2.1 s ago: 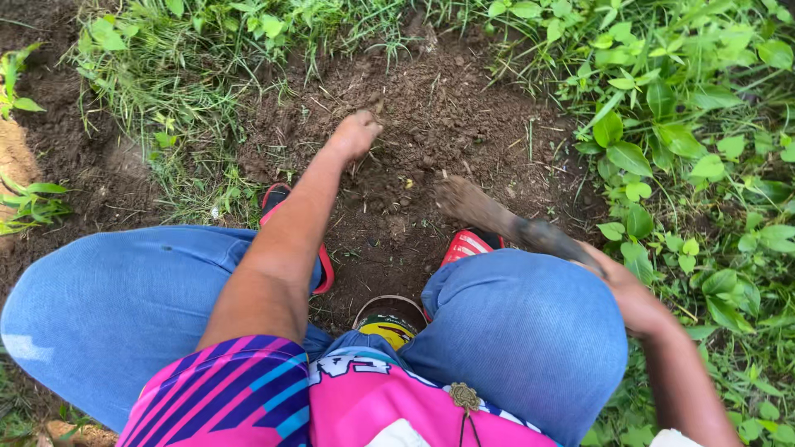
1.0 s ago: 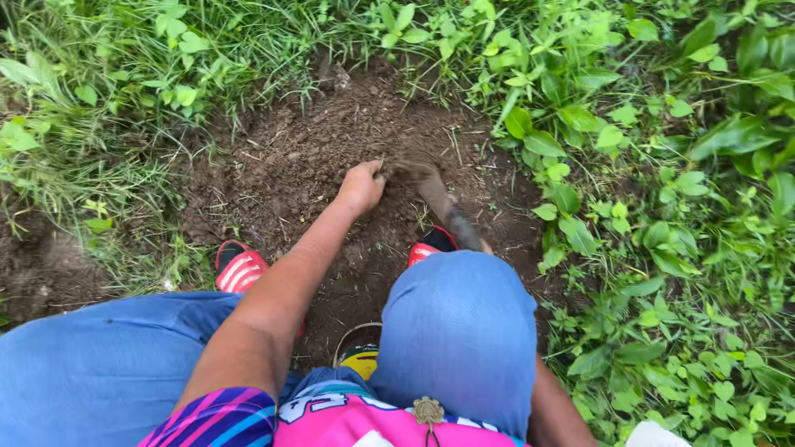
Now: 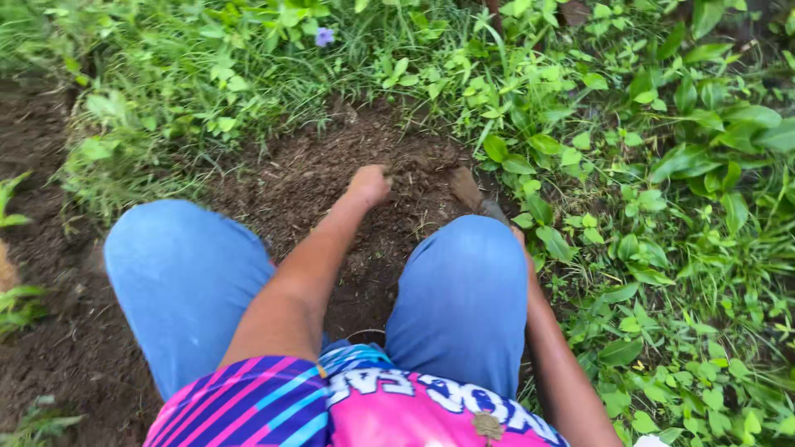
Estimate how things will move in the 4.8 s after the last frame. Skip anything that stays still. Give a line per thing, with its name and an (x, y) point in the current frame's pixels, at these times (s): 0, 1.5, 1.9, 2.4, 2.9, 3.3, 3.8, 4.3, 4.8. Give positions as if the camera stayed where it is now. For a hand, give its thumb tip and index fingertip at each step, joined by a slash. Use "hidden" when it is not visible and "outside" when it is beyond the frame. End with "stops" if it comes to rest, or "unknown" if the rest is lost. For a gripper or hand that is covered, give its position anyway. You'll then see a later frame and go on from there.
muddy machete with dark handle: (486, 205) (486, 191) (457, 154) (451, 147) (491, 170) (445, 156) (469, 172) (437, 150) (456, 161)
left hand: (391, 181)/(389, 172) (401, 136)/(398, 110) (407, 129)/(407, 109) (400, 127)/(398, 130) (396, 126)/(395, 122) (400, 120)/(395, 117) (376, 130)/(375, 117) (403, 114)/(406, 100) (408, 113)/(382, 80)
right hand: (509, 228)/(494, 229) (505, 242)/(518, 221) (462, 182)/(467, 183) (469, 174)/(472, 179) (508, 196)/(505, 190) (457, 186)/(459, 193) (491, 209)/(492, 205) (450, 183)/(459, 177) (475, 184)/(474, 189)

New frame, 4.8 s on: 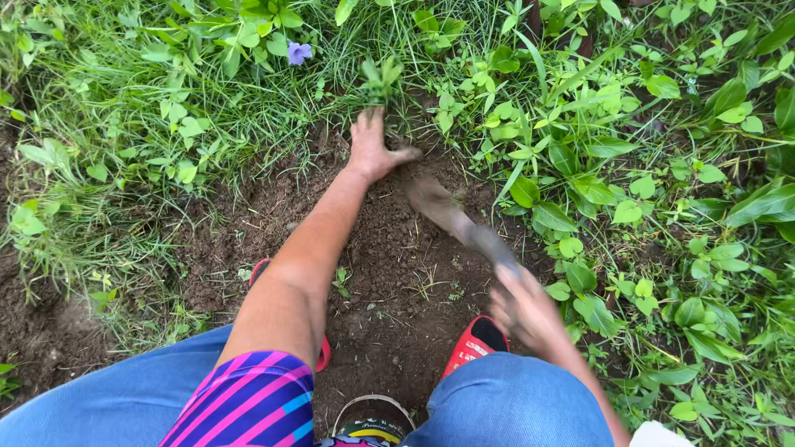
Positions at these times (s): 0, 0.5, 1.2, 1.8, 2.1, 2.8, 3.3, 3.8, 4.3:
muddy machete with dark handle: (475, 233) (478, 236) (456, 231) (440, 203) (425, 179) (416, 175) (432, 222) (537, 323) (527, 302)
small broad-leaved weed clump: (381, 82) (417, 122) (352, 151) (352, 115) (354, 107) (345, 106) (328, 144) (433, 217) (433, 296)
left hand: (414, 156)/(380, 110) (403, 142)/(405, 118) (366, 163)/(364, 160) (377, 122)/(349, 128) (366, 123)/(357, 131) (358, 128)/(348, 128) (333, 165)/(330, 152) (414, 226)/(434, 200) (415, 295)/(424, 288)
right hand: (500, 273)/(498, 269) (500, 274)/(497, 265) (486, 281)/(495, 259) (468, 255)/(471, 243) (452, 225)/(454, 222) (434, 215)/(438, 216) (465, 276)/(475, 249) (558, 358)/(555, 349) (556, 369)/(559, 342)

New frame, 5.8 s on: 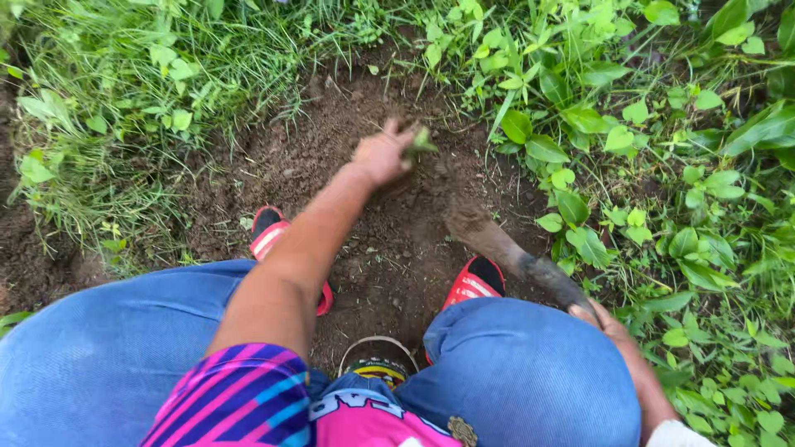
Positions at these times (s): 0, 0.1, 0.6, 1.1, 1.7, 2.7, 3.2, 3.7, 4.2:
muddy machete with dark handle: (529, 267) (494, 236) (537, 257) (528, 228) (505, 173) (510, 175) (499, 169) (490, 159) (533, 202)
small broad-leaved weed clump: (420, 143) (434, 164) (325, 47) hidden hidden hidden hidden hidden hidden
left hand: (403, 169)/(414, 140) (409, 179)/(424, 154) (343, 95)/(324, 48) (445, 128)/(444, 103) (489, 119)/(492, 105) (463, 92)/(460, 67) (461, 89)/(458, 79) (460, 78)/(452, 76) (414, 79)/(407, 72)
right hand: (557, 299)/(552, 288) (528, 278)/(524, 273) (562, 306)/(563, 287) (551, 264)/(553, 251) (525, 215)/(523, 224) (531, 227)/(528, 227) (516, 213)/(511, 214) (494, 197)/(500, 195) (548, 247)/(544, 241)

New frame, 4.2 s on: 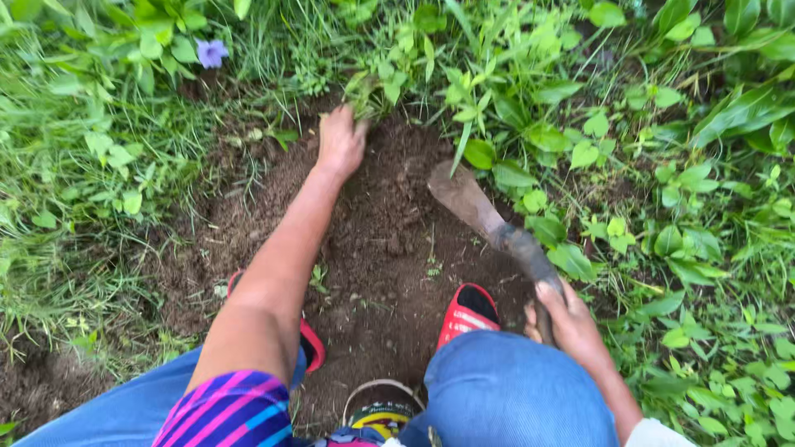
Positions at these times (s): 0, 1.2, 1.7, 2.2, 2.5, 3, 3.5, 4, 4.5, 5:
muddy machete with dark handle: (509, 237) (463, 212) (434, 178) (418, 184) (532, 280) (542, 269) (543, 295) (521, 250) (502, 196) (500, 195)
bunch of leafy weeds and grass: (360, 94) (331, 100) (353, 118) (372, 134) (422, 148) (499, 157) (495, 148) (424, 180) (461, 96) (491, 138)
left hand: (368, 124)/(359, 118) (322, 139)/(327, 122) (359, 116)/(349, 109) (352, 150)/(358, 140) (407, 168)/(413, 149) (498, 177)/(501, 148) (506, 167)/(493, 163) (441, 185)/(439, 162) (474, 151)/(466, 111) (480, 146)/(473, 109)
right hand: (532, 285)/(528, 276) (490, 259)/(490, 250) (459, 227)/(463, 219) (447, 236)/(462, 210) (554, 315)/(551, 303) (557, 317)/(552, 313) (552, 329)/(551, 316) (527, 305)/(553, 282) (516, 238)/(511, 243) (519, 226)/(514, 234)

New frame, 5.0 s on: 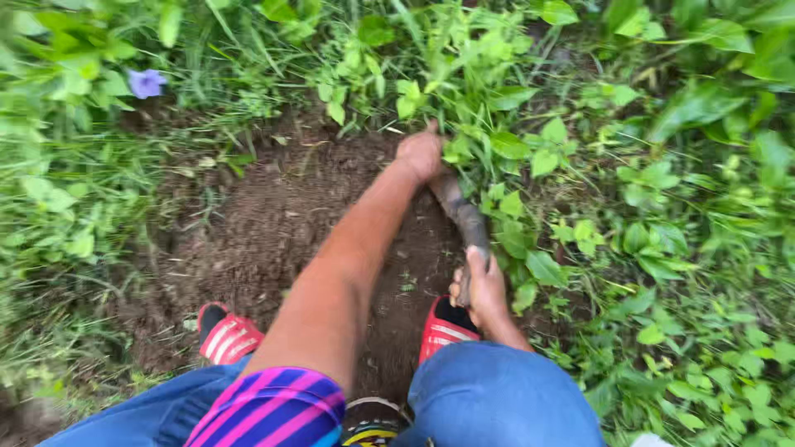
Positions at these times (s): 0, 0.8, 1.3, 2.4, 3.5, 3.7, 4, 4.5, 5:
muddy machete with dark handle: (460, 207) (440, 246) (442, 251) (354, 205) (399, 263) (400, 264) (393, 267) (489, 335) (436, 287)
bunch of leafy weeds and grass: (452, 144) (382, 153) (312, 130) (310, 150) (238, 172) (201, 161) (224, 91) hidden hidden
left hand: (441, 154)/(432, 116) (369, 167)/(369, 155) (316, 145)/(306, 149) (304, 173)/(302, 169) (238, 202)/(225, 197) (210, 186)/(202, 180) (216, 133)/(216, 126) unknown
right hand: (480, 238)/(478, 245) (461, 298)/(477, 267) (473, 284)/(467, 272) (384, 252)/(394, 228) (435, 309)/(438, 296) (431, 306)/(434, 295) (426, 306)/(431, 298) (521, 362)/(508, 352) (465, 340)/(473, 308)

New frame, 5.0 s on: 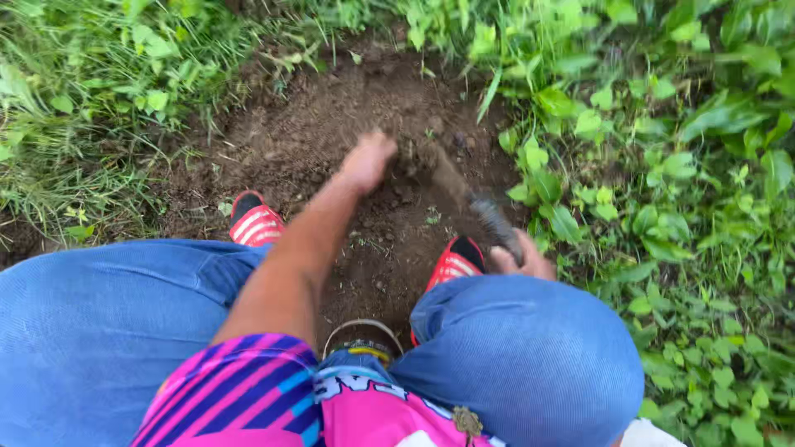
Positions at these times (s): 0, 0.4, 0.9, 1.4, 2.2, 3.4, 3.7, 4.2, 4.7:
muddy machete with dark handle: (478, 205) (495, 239) (501, 224) (534, 261) (549, 256) (509, 211) (484, 257) (504, 239) (535, 299)
left hand: (385, 153)/(391, 142) (412, 172)/(406, 132) (409, 212)/(414, 206) (400, 198)/(401, 187) (403, 191)/(400, 144) (426, 98)/(423, 88) (409, 80)/(439, 78) (446, 167)/(442, 136) (405, 176)/(404, 171)
right hand: (495, 253)/(506, 231) (511, 273)/(515, 264) (530, 271)/(523, 270) (560, 301)/(550, 290) (569, 292)/(564, 280) (564, 289)/(570, 264) (573, 360)/(571, 301) (597, 298)/(581, 263) (553, 339)/(566, 317)

